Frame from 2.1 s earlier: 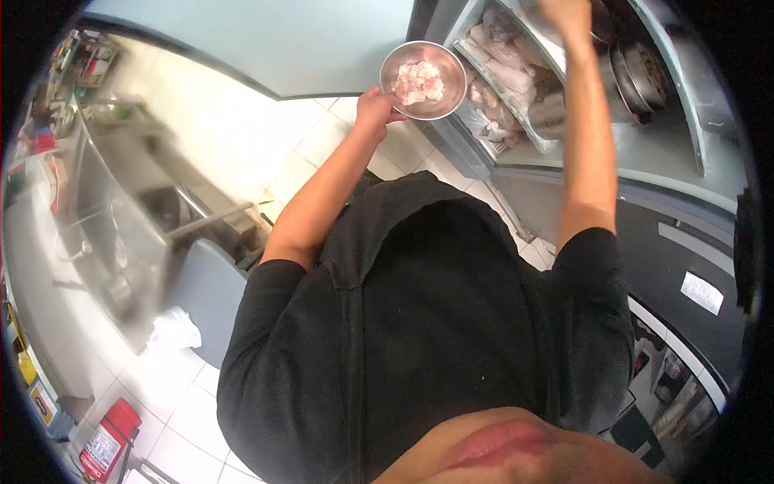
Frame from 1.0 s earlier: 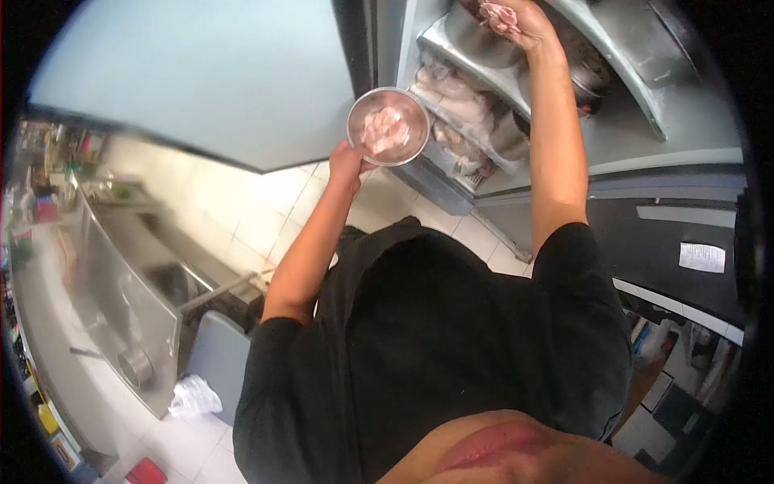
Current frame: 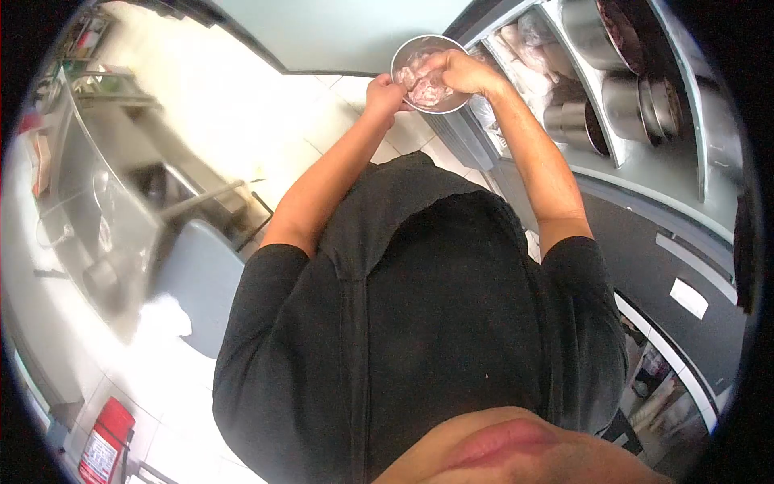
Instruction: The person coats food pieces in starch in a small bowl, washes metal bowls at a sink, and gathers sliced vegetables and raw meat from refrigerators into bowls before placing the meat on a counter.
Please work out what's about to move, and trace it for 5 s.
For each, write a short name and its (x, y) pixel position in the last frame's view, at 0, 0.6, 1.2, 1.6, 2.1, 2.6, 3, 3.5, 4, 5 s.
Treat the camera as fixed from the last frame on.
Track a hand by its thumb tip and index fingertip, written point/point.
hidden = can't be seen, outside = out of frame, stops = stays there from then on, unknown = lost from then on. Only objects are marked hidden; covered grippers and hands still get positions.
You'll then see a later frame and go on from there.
small steel bowl of raw meat: (432, 74) (452, 65) (476, 67) (473, 67) (478, 67) (355, 71) (238, 70) (154, 90) (103, 96) (75, 54)
handful of raw meat pieces: hidden hidden hidden (632, 40) (510, 49) hidden hidden hidden hidden hidden
left hand: (407, 87)/(407, 82) (423, 76)/(423, 71) (448, 76)/(447, 69) (444, 79)/(446, 73) (452, 78)/(451, 73) (337, 94)/(334, 89) (230, 98)/(229, 96) (153, 111)/(152, 109) (106, 110)/(106, 109) (73, 64)/(74, 63)
right hand: (434, 78)/(422, 66) (457, 69)/(443, 49) (622, 34)/(620, 34) (632, 42)/(625, 37) (513, 51)/(510, 38) (354, 75)/(345, 68) (230, 94)/(227, 84) (159, 98)/(157, 96) (108, 106)/(104, 104) unknown

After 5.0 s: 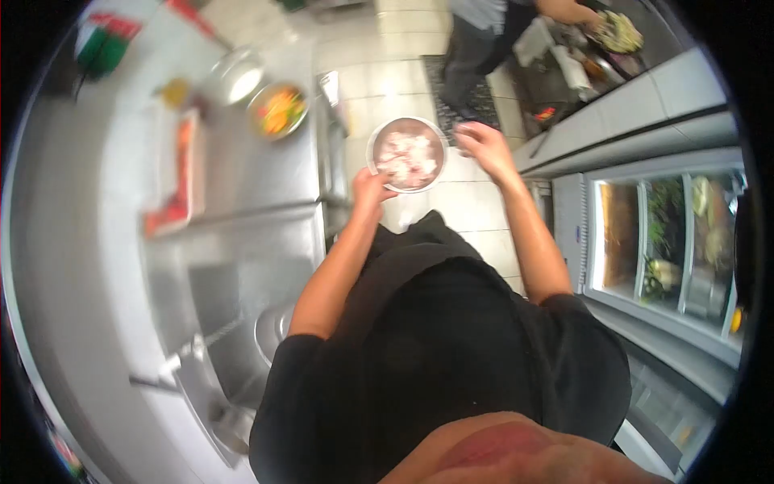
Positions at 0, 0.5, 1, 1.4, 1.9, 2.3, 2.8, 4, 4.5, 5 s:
small steel bowl of raw meat: (406, 155) (365, 42) outside outside outside outside outside outside outside outside
left hand: (388, 176)/(387, 169) (352, 57)/(350, 54) outside outside outside outside outside outside outside outside
right hand: (461, 137)/(457, 130) (472, 172)/(475, 175) (478, 90)/(479, 92) outside outside outside outside outside outside outside

